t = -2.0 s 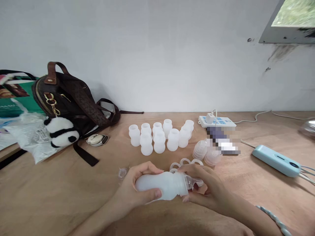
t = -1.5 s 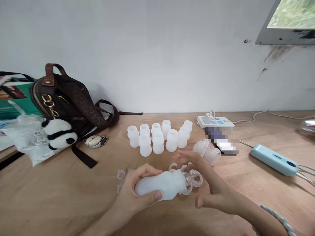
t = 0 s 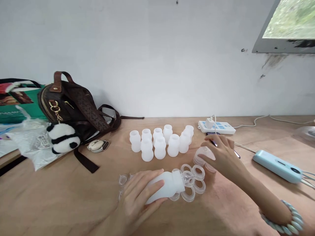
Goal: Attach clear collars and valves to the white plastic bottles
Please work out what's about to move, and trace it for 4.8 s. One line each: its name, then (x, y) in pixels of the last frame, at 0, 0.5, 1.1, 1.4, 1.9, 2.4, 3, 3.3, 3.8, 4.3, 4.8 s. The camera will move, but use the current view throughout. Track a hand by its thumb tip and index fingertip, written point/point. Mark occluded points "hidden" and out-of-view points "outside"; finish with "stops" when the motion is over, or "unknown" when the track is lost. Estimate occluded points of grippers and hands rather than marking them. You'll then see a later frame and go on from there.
white plastic bottle: (162, 186) (160, 191) (162, 203) (161, 202) (158, 194) (129, 155) (134, 151) stops
clear collar with valve: (180, 180) (178, 185) (182, 201) (180, 201) (174, 194) (128, 144) (131, 143) stops
clear dome cap: (204, 156) (193, 186) (192, 202) (189, 202) (186, 196) (127, 139) stops
clear silicone valve: (123, 180) (123, 180) (123, 180) (123, 180) (123, 180) (123, 180) (123, 180) (123, 180) (118, 170) (171, 178) (174, 186)
clear collar ring: hidden hidden hidden hidden hidden (175, 184) (175, 184) (175, 184) (175, 184) (187, 187) (179, 188)
left hand: (162, 194)/(163, 183) (163, 202)/(164, 187) (168, 220)/(170, 197) (167, 220)/(169, 199) (163, 202)/(168, 177) (137, 155)/(131, 148) (137, 155)/(131, 156) (126, 167)/(128, 161) (118, 175)/(123, 170) (183, 186)/(176, 176) (182, 197)/(174, 182)
right hand: (201, 149)/(204, 146) (190, 199)/(190, 177) (184, 232)/(175, 187) (181, 213)/(176, 192) outside/(179, 182) (198, 207)/(184, 173) (189, 184)/(183, 175) (182, 184)/(178, 184) (182, 187)/(179, 189) (195, 196)/(194, 192) (185, 197)/(181, 185)

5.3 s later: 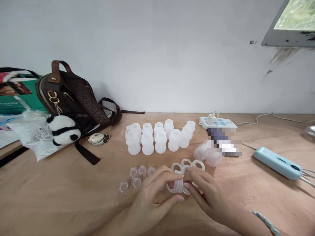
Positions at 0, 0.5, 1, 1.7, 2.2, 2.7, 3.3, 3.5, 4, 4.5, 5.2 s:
white plastic bottle: (137, 130) (137, 130) (137, 130) (137, 130) (124, 129) hidden (159, 182) (160, 184) (164, 179) (163, 186) (160, 175)
clear silicone valve: (181, 184) (181, 188) (180, 187) (190, 183) (191, 180) (192, 173) (191, 179) (192, 182) (192, 174) (195, 188) (188, 167)
clear collar ring: (178, 184) (175, 188) (174, 185) (185, 182) (185, 178) (186, 171) (184, 178) (184, 181) (184, 174) (187, 186) (180, 168)
left hand: (183, 196)/(185, 181) (182, 205)/(182, 184) (180, 205)/(173, 174) (118, 129)/(119, 123) (130, 135)/(121, 128) (127, 144)/(114, 120) (164, 179)/(162, 177) (167, 180)/(164, 178) (169, 187)/(169, 171) (170, 188)/(168, 182) (165, 183)/(164, 166)
right hand: (187, 182)/(186, 192) (188, 189)/(191, 201) (182, 204)/(180, 178) (186, 188)/(185, 176) (187, 183)/(185, 173) (187, 179)/(186, 166) (195, 179)/(183, 175) (194, 183)/(181, 177) (200, 185)/(187, 156) (192, 190)/(185, 183) (198, 167)/(195, 146)

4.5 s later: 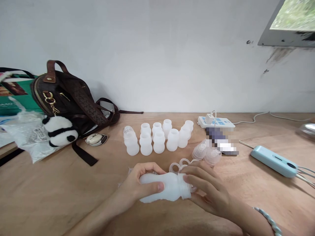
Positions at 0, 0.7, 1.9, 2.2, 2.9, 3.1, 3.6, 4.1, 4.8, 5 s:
white plastic bottle: (161, 187) (157, 176) (163, 186) (164, 192) (166, 192) (144, 164) (127, 153) (132, 148) stops
clear silicone valve: (193, 188) (187, 167) (195, 184) (198, 189) (198, 188) (173, 147) (124, 142) (129, 137) stops
clear collar ring: (185, 186) (178, 168) (185, 182) (188, 188) (188, 188) (163, 152) (126, 146) (130, 141) stops
clear dome cap: hidden (201, 153) (196, 183) (200, 189) (200, 188) (176, 145) (124, 140) (129, 135) stops
clear collar ring: hidden hidden hidden hidden hidden (186, 172) (186, 172) (186, 172) (186, 172) (185, 166)
left hand: (167, 188)/(166, 182) (163, 183)/(162, 167) (169, 194)/(168, 175) (172, 204)/(170, 179) (174, 207)/(176, 175) (148, 172)/(150, 151) (131, 156)/(128, 149) (135, 150)/(128, 147) (123, 196)/(122, 180) (121, 189)/(122, 184)
right hand: (189, 190)/(182, 183) (196, 166)/(193, 145) (184, 202)/(176, 168) (182, 204)/(179, 175) (187, 203)/(190, 168) (195, 190)/(198, 153) (192, 178)/(191, 155) (191, 169)/(191, 154) (184, 179)/(189, 176) (186, 172)/(188, 175)

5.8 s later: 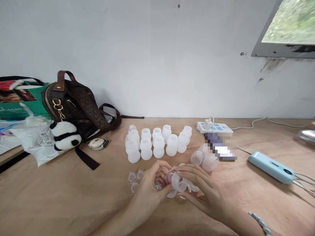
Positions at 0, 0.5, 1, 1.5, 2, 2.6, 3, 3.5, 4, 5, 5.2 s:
white plastic bottle: (146, 149) (146, 149) (146, 149) (146, 149) (146, 149) (146, 149) (146, 149) (149, 155) (164, 172) (168, 182) (165, 180)
clear silicone valve: (171, 177) (176, 179) (176, 179) (178, 185) (179, 191) (180, 186) (185, 186) (185, 188) (193, 183) (194, 180) (191, 178)
clear collar ring: (178, 182) (179, 180) (173, 178) (174, 185) (173, 191) (173, 186) (179, 186) (179, 188) (184, 182) (184, 182) (182, 179)
left hand: (177, 185)/(173, 173) (178, 190)/(177, 175) (177, 184)/(175, 173) (185, 201)/(180, 180) (183, 206)/(172, 190) (183, 201)/(174, 185) (157, 161)/(153, 143) (150, 158)/(154, 156) (166, 180)/(168, 164) (177, 196)/(176, 178) (176, 193)/(173, 175)
right hand: (182, 189)/(178, 175) (181, 187)/(176, 176) (181, 184)/(183, 185) (182, 184)/(182, 194) (182, 187)/(190, 202) (179, 198)/(177, 183) (181, 196)/(180, 180) (182, 196)/(179, 181) (186, 187)/(185, 174) (187, 189)/(182, 168) (182, 186)/(181, 173)

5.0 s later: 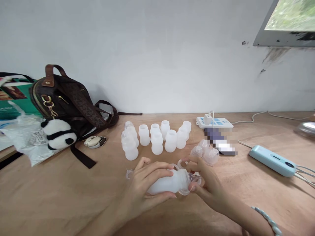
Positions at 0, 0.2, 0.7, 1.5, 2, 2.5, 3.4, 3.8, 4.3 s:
white plastic bottle: (163, 182) (160, 179) (161, 179) (169, 176) (160, 171) (168, 189) (155, 177) (154, 171) (164, 186)
clear silicone valve: (193, 178) (189, 175) (191, 177) (197, 169) (187, 173) (191, 177) (180, 164) (185, 161) (193, 173)
clear collar ring: (183, 180) (180, 176) (181, 177) (190, 171) (179, 173) (186, 179) (174, 167) (176, 163) (186, 176)
clear dome cap: hidden hidden hidden hidden hidden hidden (197, 148) (190, 162) (197, 175)
left hand: (175, 194)/(174, 176) (174, 191)/(171, 172) (175, 190)/(171, 169) (169, 187)/(168, 171) (158, 161)/(157, 167) (171, 205)/(168, 183) (159, 185)/(153, 169) (155, 172)/(151, 163) (171, 198)/(166, 177)
right hand: (186, 187)/(181, 165) (181, 183)/(179, 170) (179, 185)/(177, 170) (188, 168)/(184, 167) (184, 182)/(183, 163) (190, 177)/(191, 181) (199, 145)/(201, 145) (194, 163)/(193, 158) (183, 197)/(174, 170)

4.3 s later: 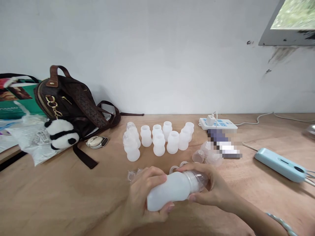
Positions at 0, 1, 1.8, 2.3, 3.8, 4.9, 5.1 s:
white plastic bottle: (167, 191) (156, 157) (148, 151) stops
clear silicone valve: (200, 180) (162, 148) (148, 142) stops
clear collar ring: (192, 182) (160, 152) (149, 146) stops
clear dome cap: (201, 180) (163, 146) (148, 141) stops
clear silicone valve: (131, 176) (131, 176) (131, 176) hidden (135, 168) (182, 177) (186, 179)
clear collar ring: (174, 170) (174, 170) (174, 170) (174, 170) (180, 164) (179, 177) (182, 179)
left hand: (174, 203)/(169, 181) (159, 165)/(158, 153) (143, 156)/(142, 155) (150, 164)/(155, 161) (138, 170)/(137, 165) (183, 180)/(180, 170) (188, 193)/(184, 173)
right hand: (187, 202)/(177, 173) (189, 175)/(193, 159) (189, 173)/(189, 164) (189, 169)/(188, 168) (189, 168)/(181, 173) (186, 177)/(191, 182) (188, 176)/(193, 190)

